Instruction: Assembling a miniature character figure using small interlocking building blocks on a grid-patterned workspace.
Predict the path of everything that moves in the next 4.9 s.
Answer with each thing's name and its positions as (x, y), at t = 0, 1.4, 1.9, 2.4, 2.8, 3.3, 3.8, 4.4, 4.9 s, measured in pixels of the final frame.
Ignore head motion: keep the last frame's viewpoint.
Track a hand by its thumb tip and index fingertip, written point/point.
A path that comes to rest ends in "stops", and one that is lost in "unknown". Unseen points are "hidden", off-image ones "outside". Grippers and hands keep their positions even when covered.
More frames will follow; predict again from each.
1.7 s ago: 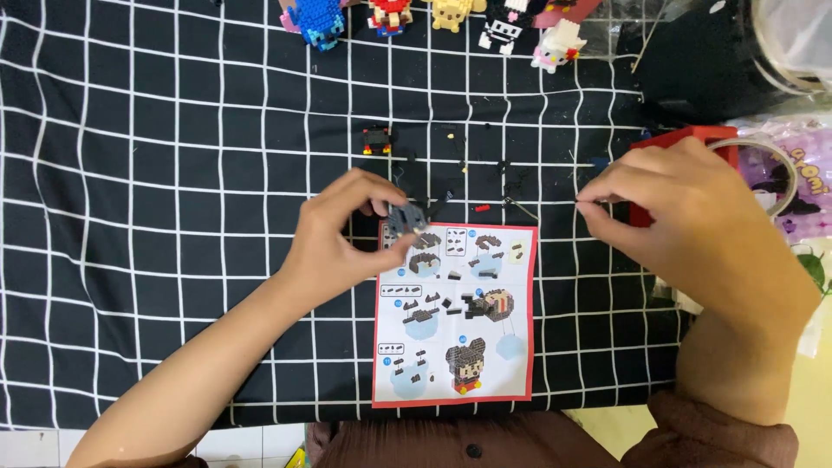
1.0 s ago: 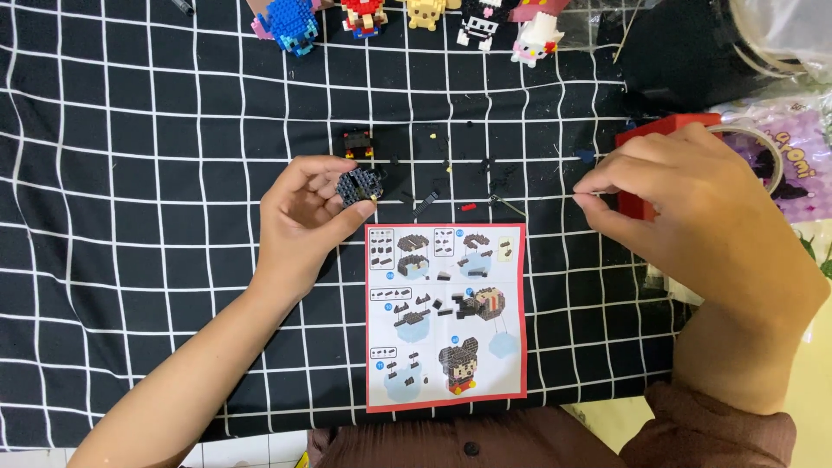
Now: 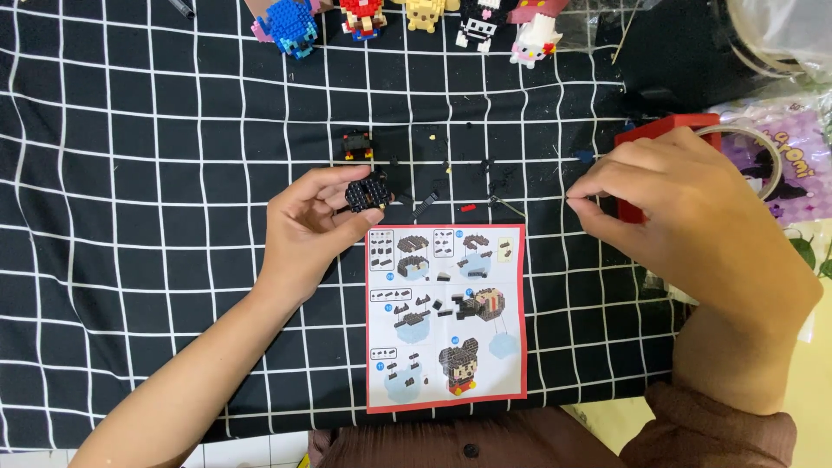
black block figure head: (368, 195) (410, 243) (408, 243) (403, 235) (406, 237) stops
left hand: (378, 215)/(366, 173) (417, 268)/(415, 217) (416, 269)/(414, 217) (414, 262)/(409, 210) (415, 262)/(411, 212) (415, 262)/(409, 212) (415, 266)/(411, 219) stops
right hand: (576, 203)/(590, 213) (443, 252)/(438, 247) (439, 254)/(436, 245) (438, 242)/(426, 241) (438, 241)/(427, 243) (440, 242)/(425, 237) (437, 248)/(440, 228) (438, 254)/(438, 241) (435, 248)/(421, 226)

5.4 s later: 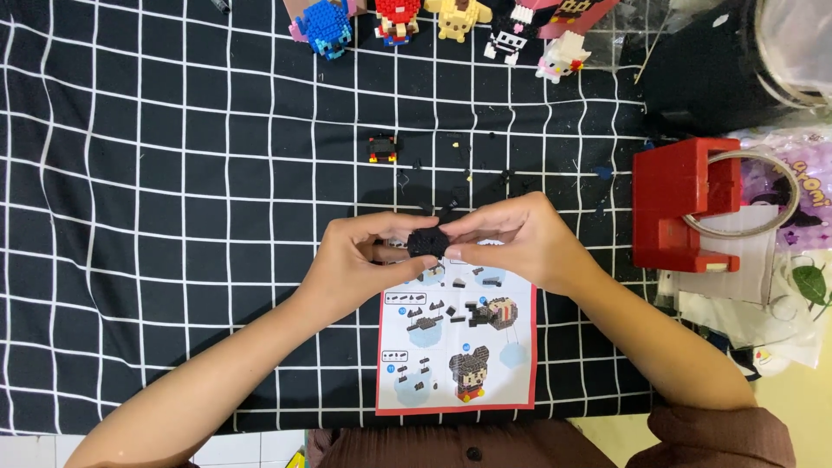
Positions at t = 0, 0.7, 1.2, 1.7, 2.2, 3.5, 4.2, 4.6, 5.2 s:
left hand: (432, 265)/(438, 220) (434, 264)/(437, 220) (435, 266)/(439, 221) (436, 268)/(437, 223) (431, 257)/(433, 212) (440, 276)/(440, 220) (434, 276)/(439, 218) (435, 282)/(438, 227) (431, 263)/(420, 211)
right hand: (459, 256)/(443, 234) (461, 257)/(446, 231) (459, 258)/(443, 231) (457, 255)/(441, 232) (454, 247)/(440, 221) (440, 264)/(444, 228) (448, 259)/(447, 226) (447, 269)/(445, 232) (572, 168)/(565, 159)

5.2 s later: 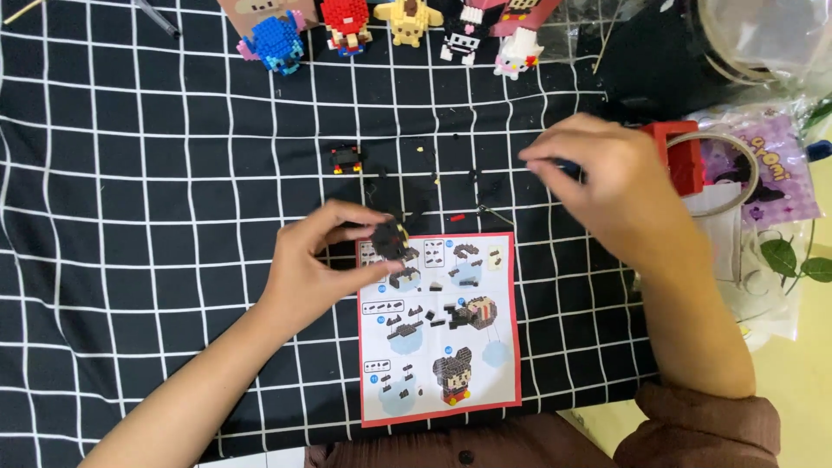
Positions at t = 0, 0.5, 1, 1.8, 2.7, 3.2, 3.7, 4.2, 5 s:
black block figure head: (390, 239) (406, 270) (410, 279) (408, 274) (411, 272) (411, 263) (416, 266) (404, 264) (399, 261)
left hand: (399, 272)/(384, 221) (412, 291)/(412, 253) (417, 299)/(417, 263) (421, 295)/(414, 257) (421, 292)/(418, 251) (415, 281)/(411, 236) (406, 280)/(427, 256) (413, 288)/(411, 249) (409, 280)/(401, 244)
right hand: (531, 166)/(523, 157) (502, 190)/(500, 194) (469, 209)/(461, 212) (476, 178)/(468, 170) (502, 149)/(489, 145) (481, 179)/(474, 183) (473, 191)/(469, 197) (428, 273)/(421, 285) (417, 269)/(409, 273)

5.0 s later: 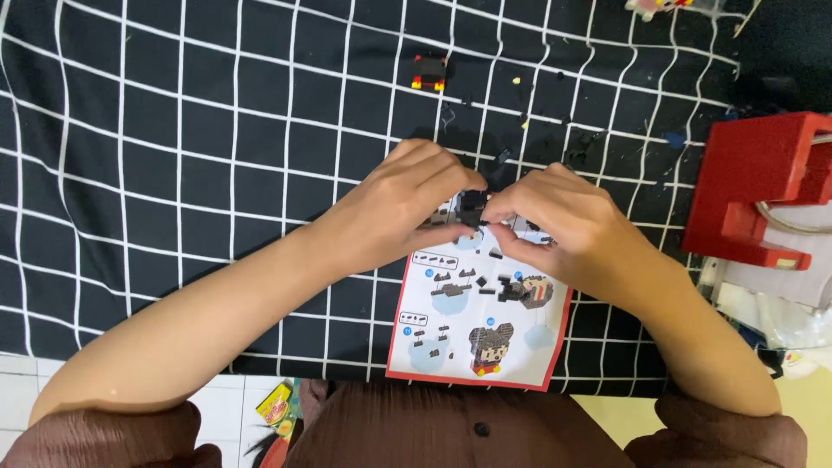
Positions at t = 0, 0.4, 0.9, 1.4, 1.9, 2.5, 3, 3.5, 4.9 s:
left hand: (475, 231)/(482, 187) (477, 232)/(479, 194) (476, 231)/(478, 195) (479, 227)/(483, 193) (480, 225)/(483, 193) (480, 225)/(484, 191) (478, 223)/(487, 179) (477, 223)/(486, 182) (439, 165)/(475, 139)
right hand: (489, 220)/(483, 222) (518, 223)/(516, 215) (526, 220)/(525, 217) (527, 219)/(530, 224) (530, 218)/(524, 219) (530, 215)/(530, 220) (535, 210)/(533, 217) (532, 213)/(529, 215) (610, 121)/(583, 65)

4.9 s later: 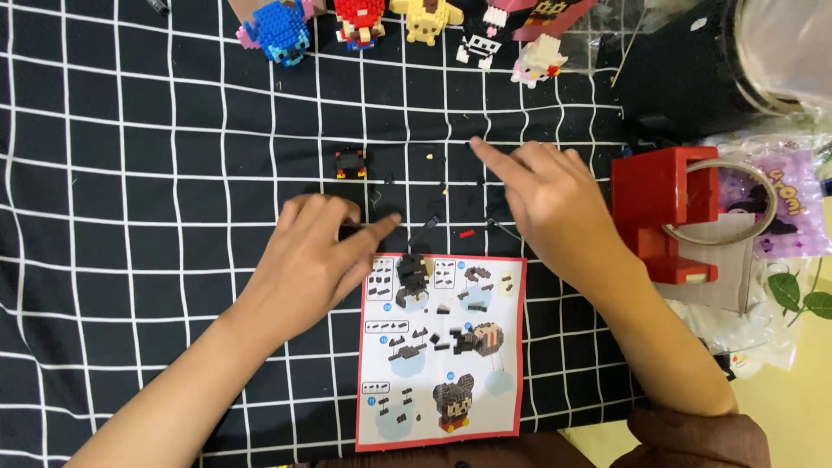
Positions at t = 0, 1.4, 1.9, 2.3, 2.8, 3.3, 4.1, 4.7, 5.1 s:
tiny black brick: (491, 224) (491, 224) (488, 222) (480, 216) hidden hidden (448, 317) stops
left hand: (371, 243)/(395, 217) (371, 244)/(393, 223) (376, 243)/(393, 231) (414, 297)/(405, 253) (408, 285)/(405, 251) (409, 286)/(399, 255) (408, 292)/(411, 259) stops
right hand: (515, 179)/(478, 140) (543, 249)/(514, 241) (520, 232)/(487, 222) (508, 231)/(484, 219) (477, 284)/(476, 297) (463, 310)/(459, 325) (525, 235)/(506, 217) (512, 291)/(503, 315) (484, 305)/(506, 325)

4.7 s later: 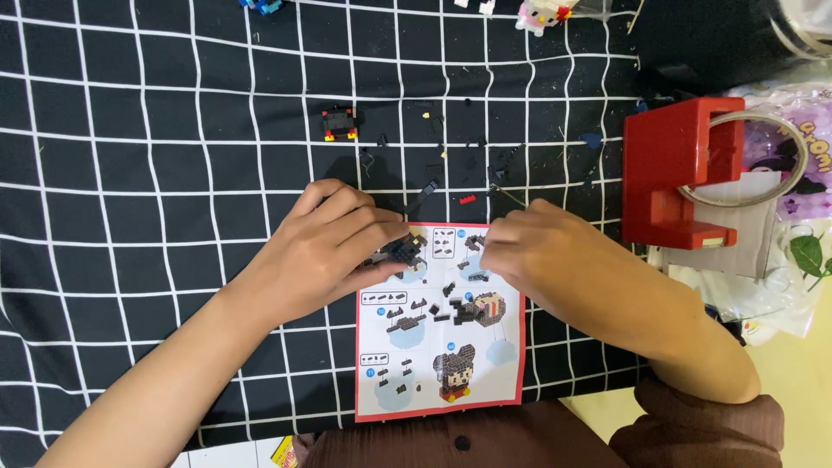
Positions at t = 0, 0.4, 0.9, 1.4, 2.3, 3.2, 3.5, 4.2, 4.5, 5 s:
left hand: (407, 262)/(404, 229) (408, 263)/(407, 229) (410, 271)/(410, 229) (407, 269)/(402, 237) (413, 280)/(402, 245) (416, 283)/(398, 252) (415, 284)/(400, 248) (393, 252)/(398, 264) (406, 268)/(391, 268) (403, 268)/(390, 264)
right hand: (516, 261)/(506, 286) (486, 276)/(509, 296) (449, 253)/(455, 255) (444, 255)/(459, 266) (448, 249)/(462, 258) (427, 246)/(440, 254) (428, 244)/(438, 254) (426, 252)/(435, 261) (424, 253)/(427, 260) (423, 247)/(435, 262)

